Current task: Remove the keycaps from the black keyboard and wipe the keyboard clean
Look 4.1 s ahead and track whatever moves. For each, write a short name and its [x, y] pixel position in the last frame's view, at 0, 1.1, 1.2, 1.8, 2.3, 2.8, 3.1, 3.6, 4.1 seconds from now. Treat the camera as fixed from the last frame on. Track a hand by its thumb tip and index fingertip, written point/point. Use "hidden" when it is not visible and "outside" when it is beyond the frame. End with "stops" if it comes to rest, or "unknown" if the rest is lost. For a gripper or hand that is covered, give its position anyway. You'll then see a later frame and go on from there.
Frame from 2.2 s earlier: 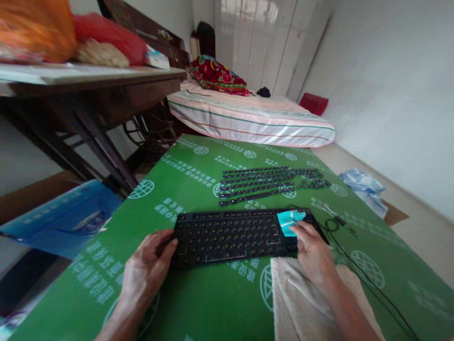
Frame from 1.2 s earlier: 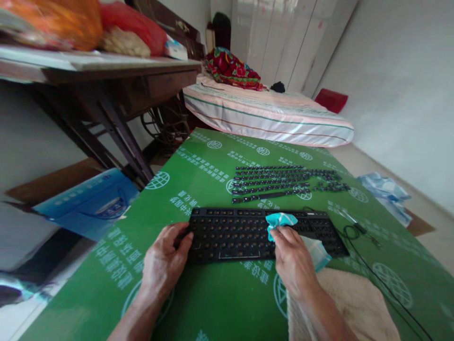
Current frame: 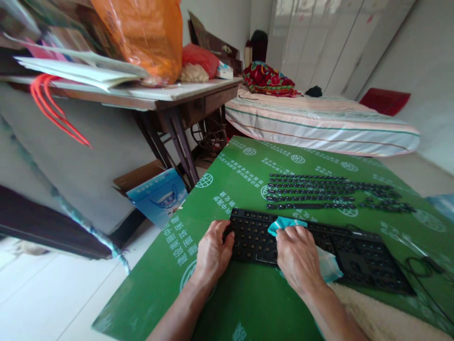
teal and white wipe packet: [290, 229] [269, 226] [264, 225] [245, 218] [283, 222] [266, 217] [268, 218] [267, 218] [253, 219]
left hand: [230, 232]/[232, 224] [231, 215]/[238, 211] stops
right hand: [281, 238]/[278, 241] [260, 236]/[257, 239] [256, 234]/[253, 239] [237, 232]/[234, 235] [285, 228]/[281, 223] [268, 231]/[262, 227] [270, 235]/[264, 229] [268, 237]/[260, 235] [253, 231]/[244, 229]

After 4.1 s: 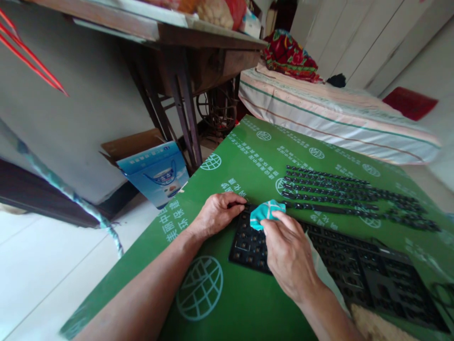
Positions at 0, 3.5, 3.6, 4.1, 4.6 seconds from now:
teal and white wipe packet: [269, 216] [296, 261] [296, 261] [282, 250] [275, 219]

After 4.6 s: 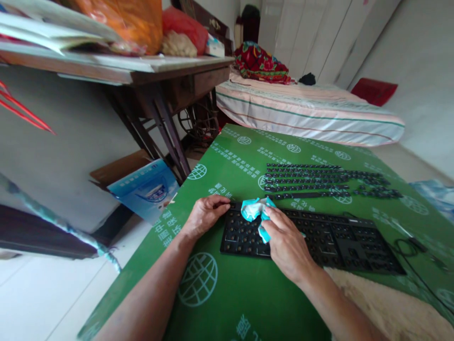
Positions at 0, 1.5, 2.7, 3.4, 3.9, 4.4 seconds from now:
teal and white wipe packet: [258, 212] [234, 215] [244, 216] [257, 217] [254, 217] [247, 214]
right hand: [275, 230]/[262, 227] [243, 220]/[236, 219] [251, 219]/[247, 219] [267, 220]/[259, 221] [261, 219]/[255, 219] [253, 216]/[248, 217]

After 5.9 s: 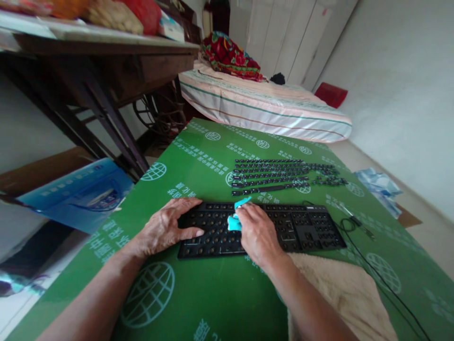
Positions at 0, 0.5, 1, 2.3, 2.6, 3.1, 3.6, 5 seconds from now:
teal and white wipe packet: [237, 218] [251, 217] [245, 216] [250, 224] [267, 220] [252, 222] [245, 224] [235, 216]
left hand: [203, 230]/[201, 203] [202, 230]/[201, 203] [203, 228]/[200, 202] [202, 227]/[200, 201] [203, 227]/[200, 201] [204, 228]/[200, 202] [204, 229]/[200, 203] [205, 218]/[202, 196]
right hand: [246, 220]/[236, 213] [257, 219]/[248, 212] [250, 219]/[243, 214] [258, 227]/[250, 225] [275, 226]/[265, 221] [261, 226]/[254, 223] [254, 228]/[247, 227] [241, 223]/[239, 219]

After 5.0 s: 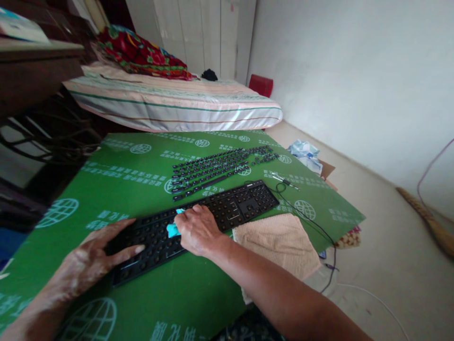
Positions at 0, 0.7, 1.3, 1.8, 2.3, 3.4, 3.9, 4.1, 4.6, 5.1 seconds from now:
teal and white wipe packet: [175, 225] [162, 236] [148, 249] [134, 258] [110, 265] [152, 241] [201, 217] [233, 207] [223, 210] [222, 211]
left hand: [138, 242]/[135, 221] [141, 250]/[134, 224] [141, 258]/[139, 230] [135, 263]/[137, 232] [128, 264]/[135, 232] [135, 259]/[136, 229] [135, 259]/[133, 226] [149, 270]/[140, 225] [158, 282]/[153, 229] [159, 278]/[154, 229]
right hand: [183, 229]/[182, 226] [170, 237]/[168, 237] [160, 245]/[153, 248] [147, 253]/[139, 256] [120, 263]/[117, 266] [158, 240]/[156, 243] [213, 217]/[202, 215] [240, 208]/[232, 202] [232, 214]/[221, 210] [230, 213]/[220, 209]

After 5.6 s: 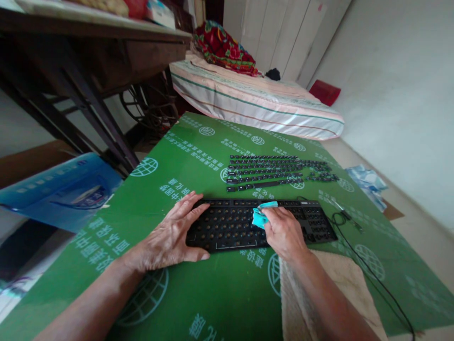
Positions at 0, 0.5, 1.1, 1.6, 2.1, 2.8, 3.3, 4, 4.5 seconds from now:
teal and white wipe packet: [262, 216] [258, 216] [287, 213] [281, 214] [293, 226] [305, 221] [297, 219] [272, 228] [257, 231]
left hand: [207, 253]/[211, 207] [208, 254]/[210, 208] [207, 251]/[210, 206] [207, 250]/[210, 206] [208, 251]/[210, 206] [203, 247]/[210, 201] [200, 247]/[211, 201] [205, 251]/[211, 204] [207, 254]/[210, 207]
right hand: [270, 221]/[260, 214] [266, 222]/[254, 216] [298, 218]/[287, 207] [291, 219]/[279, 214] [298, 225]/[290, 215] [308, 220]/[306, 211] [304, 221]/[295, 211] [282, 235]/[269, 227] [268, 234]/[255, 230]

